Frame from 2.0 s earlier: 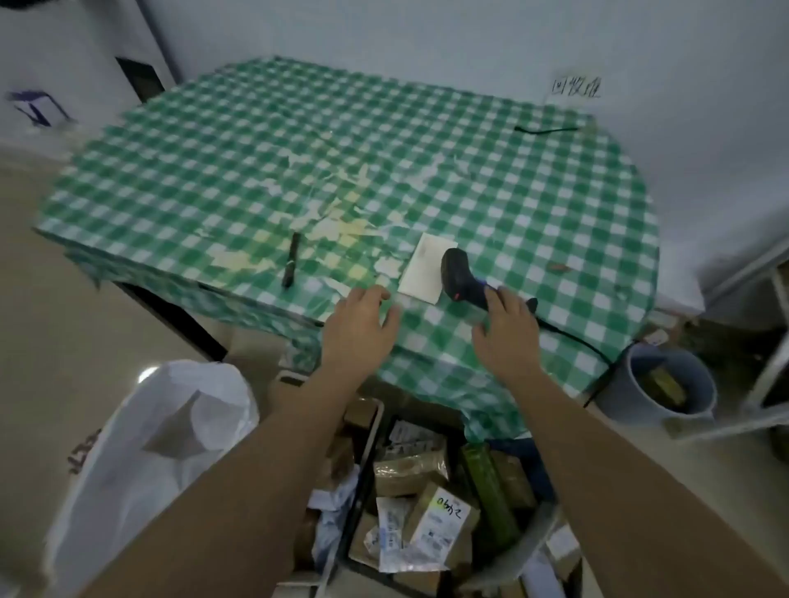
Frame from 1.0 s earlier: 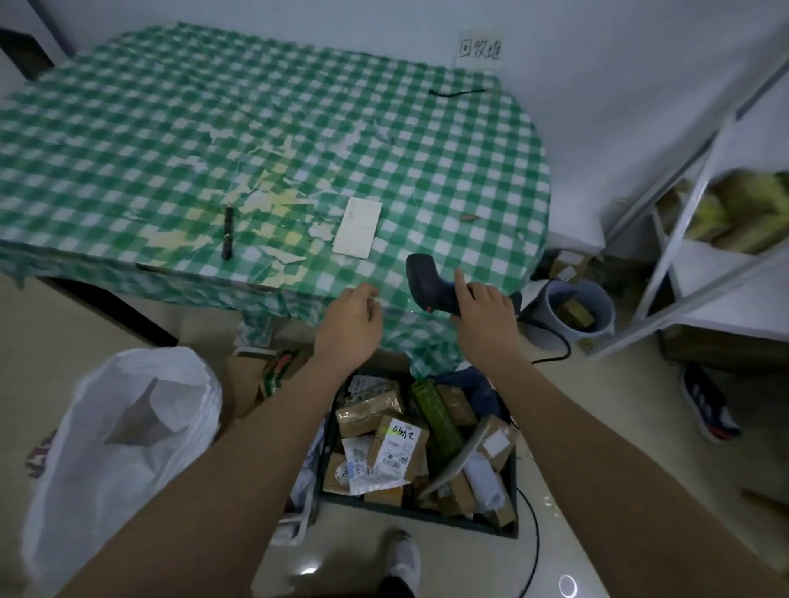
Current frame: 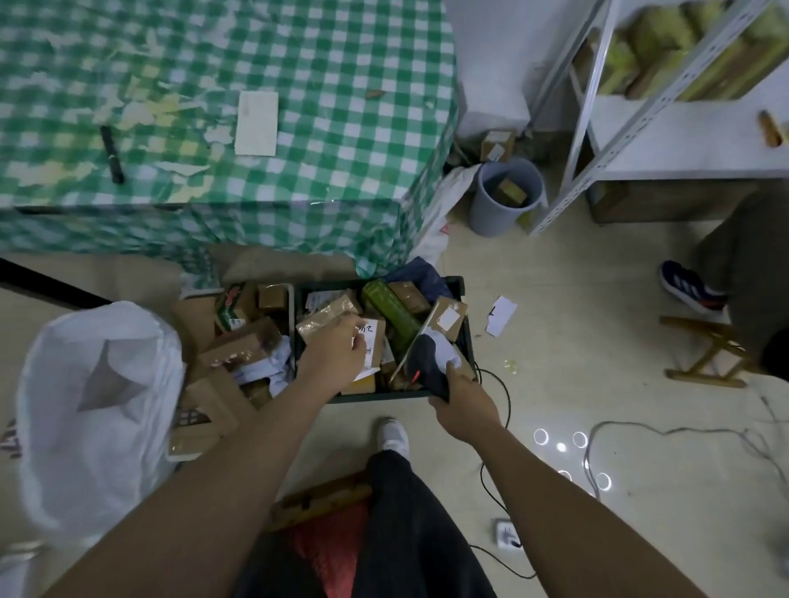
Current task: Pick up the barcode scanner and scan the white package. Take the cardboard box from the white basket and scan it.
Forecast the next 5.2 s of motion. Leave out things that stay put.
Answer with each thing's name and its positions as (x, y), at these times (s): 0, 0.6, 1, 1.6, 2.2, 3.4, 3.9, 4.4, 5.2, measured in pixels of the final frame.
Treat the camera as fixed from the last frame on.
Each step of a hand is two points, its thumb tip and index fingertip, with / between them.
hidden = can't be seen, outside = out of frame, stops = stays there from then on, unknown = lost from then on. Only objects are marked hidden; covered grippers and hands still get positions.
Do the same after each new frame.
black barcode scanner: (429, 366) (251, 407) (225, 364) (225, 371) (208, 402) (225, 391) (237, 426) (206, 420) (188, 371)
flat cardboard box with yellow-corner label: (222, 401) (222, 401) (222, 401) (220, 417) (204, 431) (199, 404) (199, 418) (156, 430) hidden
left hand: (359, 331)/(363, 324) (193, 414)/(201, 407) (195, 384)/(198, 381) (228, 401)/(191, 392) (188, 427)/(190, 416) (196, 413)/(178, 399) (198, 430)/(181, 414) (157, 444)/(132, 433) (114, 401)/(99, 391)
right hand: (432, 396)/(450, 362) (280, 430)/(283, 384) (241, 373)/(243, 353) (232, 381)/(240, 381) (217, 414)/(222, 417) (230, 399)/(238, 405) (244, 436)/(252, 438) (209, 431)/(216, 431) (193, 384)/(208, 387)

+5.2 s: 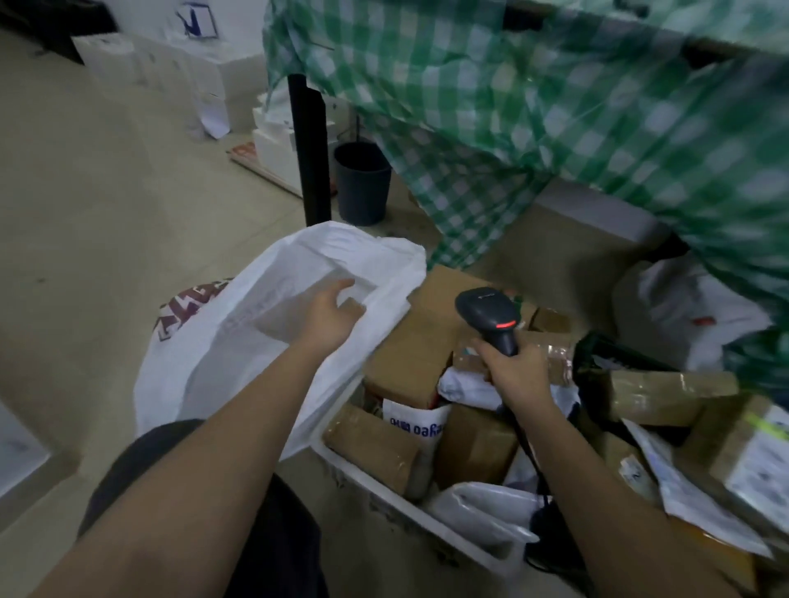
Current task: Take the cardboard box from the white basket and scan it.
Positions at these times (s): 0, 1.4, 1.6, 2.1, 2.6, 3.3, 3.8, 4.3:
black barcode scanner: (492, 318) (678, 391) (686, 393) (628, 421) (638, 402) (623, 405) (654, 363) (583, 421)
tape-wrapped brown cardboard box: (538, 355) (565, 321) (549, 337) (518, 363) (513, 359) (511, 465) (518, 420) (482, 363)
left hand: (364, 300)/(352, 279) (541, 351)/(514, 296) (533, 328)/(497, 297) (499, 362)/(470, 342) (515, 377)/(497, 359) (519, 422)/(504, 409) (510, 414)/(486, 368) (486, 376)/(459, 338)
right hand: (475, 344)/(488, 365) (645, 403)/(651, 411) (649, 404)/(652, 418) (601, 444)/(608, 460) (593, 391)/(597, 389) (585, 442)/(594, 430) (617, 374)/(628, 385) (559, 445)/(571, 463)

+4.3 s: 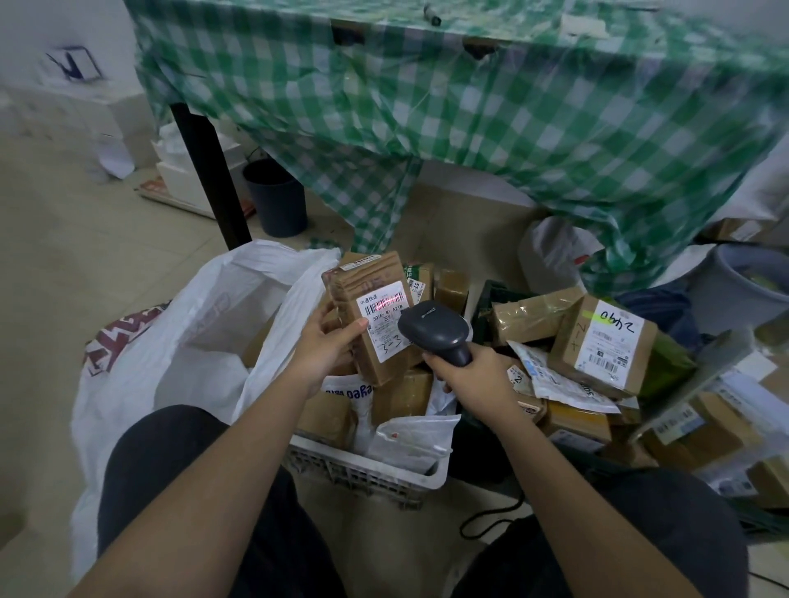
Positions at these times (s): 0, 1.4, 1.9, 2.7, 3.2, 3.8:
black barcode scanner: (439, 333) (356, 290) (396, 326) (428, 311) (428, 300) (403, 306)
tape-wrapped brown cardboard box: (376, 317) (253, 285) (259, 317) stops
small cardboard box with yellow-corner label: (325, 419) (325, 419) (326, 421) (370, 338) (363, 310) (354, 298)
left hand: (367, 319)/(346, 297) (235, 291)/(198, 272) (333, 410)/(334, 376) (341, 319)/(332, 319) (330, 296)/(330, 298) (324, 282)/(321, 284)
right hand: (426, 355)/(436, 366) (343, 309)/(353, 323) (383, 345)/(393, 355) (410, 325)/(414, 335) (411, 319)/(416, 329) (390, 329)/(400, 344)

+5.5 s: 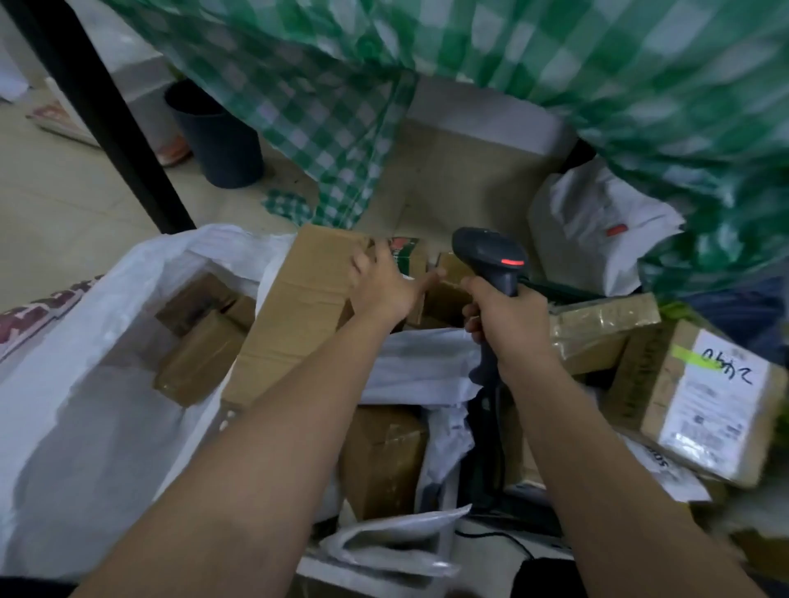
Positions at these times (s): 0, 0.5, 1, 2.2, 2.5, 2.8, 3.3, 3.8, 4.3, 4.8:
black barcode scanner: (493, 261) (504, 279) (543, 341) (488, 377) (461, 370) (405, 327) (396, 339) (400, 315) (412, 429) (403, 444)
cardboard box with green tape: (406, 274) (415, 270) (414, 381) (371, 391) (328, 371) (302, 397) (287, 431) (265, 470) (268, 418) (251, 438)
left hand: (442, 265)/(381, 233) (421, 273)/(372, 250) (361, 436)/(354, 325) (378, 345)/(347, 301) (313, 331)/(258, 317) (290, 386)/(227, 330) (293, 418)/(272, 362) (282, 433)/(250, 370) (284, 410)/(228, 346) (273, 415)/(217, 344)
right hand: (464, 279)/(469, 296) (480, 296)/(482, 314) (489, 345)/(495, 354) (452, 390)/(459, 401) (417, 378)/(430, 377) (375, 341)/(384, 352) (359, 357)/(369, 367) (367, 332)/(376, 343) (383, 465)/(392, 490) (380, 491)/(388, 522)

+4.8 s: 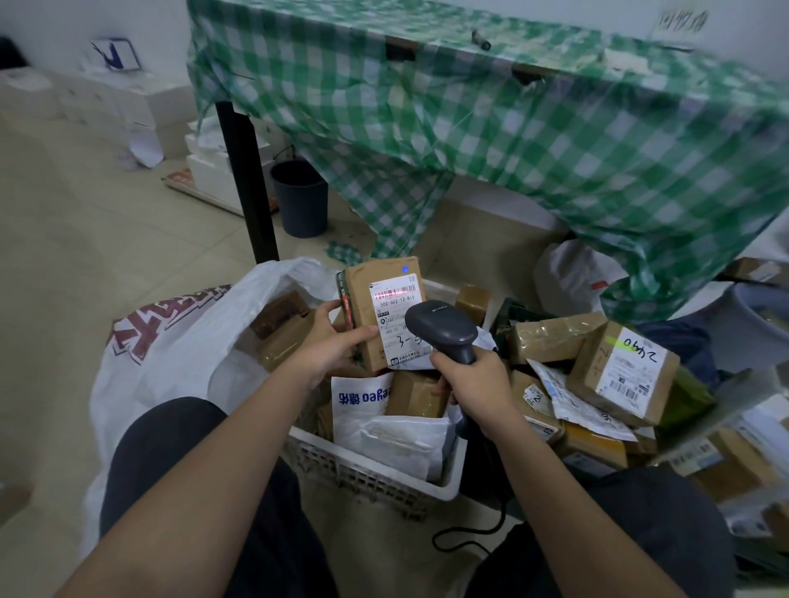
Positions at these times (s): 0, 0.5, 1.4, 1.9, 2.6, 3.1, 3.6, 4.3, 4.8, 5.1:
black barcode scanner: (445, 332) (397, 302) (329, 289) (359, 299) (486, 394) (500, 345) (504, 284) (500, 269) (454, 332) (446, 347)
cardboard box with green tape: (385, 314) (307, 303) (226, 314) (232, 326) (241, 344) stops
white bubble mailer with red-marked label: (404, 445) (404, 445) (404, 445) (404, 445) (396, 438) (383, 382) (386, 342) (400, 330) (382, 303) (386, 302)
left hand: (377, 330)/(343, 302) (302, 318)/(262, 293) (223, 333)/(216, 294) (266, 318)/(268, 295) (408, 407)/(401, 400) (374, 321)/(376, 328) (355, 270)/(364, 278) (351, 305)/(348, 292) (353, 294)/(345, 286) (354, 293)/(346, 283)
right hand: (433, 355)/(436, 367) (380, 320)/(386, 333) (318, 306)/(323, 316) (348, 316)/(351, 325) (469, 414)/(473, 425) (475, 356)/(479, 361) (468, 302)/(488, 297) (470, 291)/(483, 290) (438, 357)/(445, 368) (432, 371)/(438, 390)

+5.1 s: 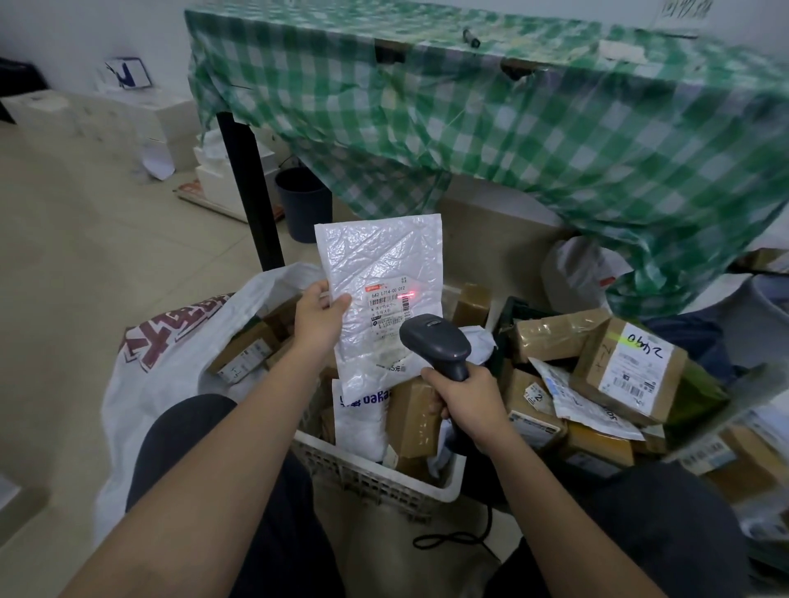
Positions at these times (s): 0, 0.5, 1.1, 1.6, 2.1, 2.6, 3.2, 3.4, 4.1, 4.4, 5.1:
black barcode scanner: (439, 346) (433, 334) (340, 258) (344, 284) (405, 317) (422, 333) (438, 320) (452, 310) (516, 340) (525, 338) (502, 317)
white bubble mailer with red-marked label: (382, 303) (367, 293) (239, 278) (298, 338) (288, 345) stops
white mailer with blue logo: (361, 422) (361, 422) (361, 422) (361, 422) (361, 422) (364, 409) (359, 343) (385, 334) (428, 371) (431, 371) (403, 312)
left hand: (347, 295)/(340, 285) (326, 286)/(318, 277) (195, 264)/(186, 258) (283, 353)/(289, 340) (327, 331)/(328, 323) (346, 385)/(332, 375) (361, 306)/(357, 304) (386, 296)/(378, 300) (393, 346)/(382, 328) (392, 346)/(382, 342) (376, 334)/(372, 324)
right hand: (426, 371)/(431, 390) (415, 358)/(423, 371) (331, 284)/(335, 294) (335, 305)/(337, 312) (391, 335)/(395, 343) (407, 349)/(413, 358) (419, 334)/(422, 341) (431, 316)/(430, 324) (473, 362)/(485, 355) (482, 360)/(492, 350) (450, 330)/(470, 323)

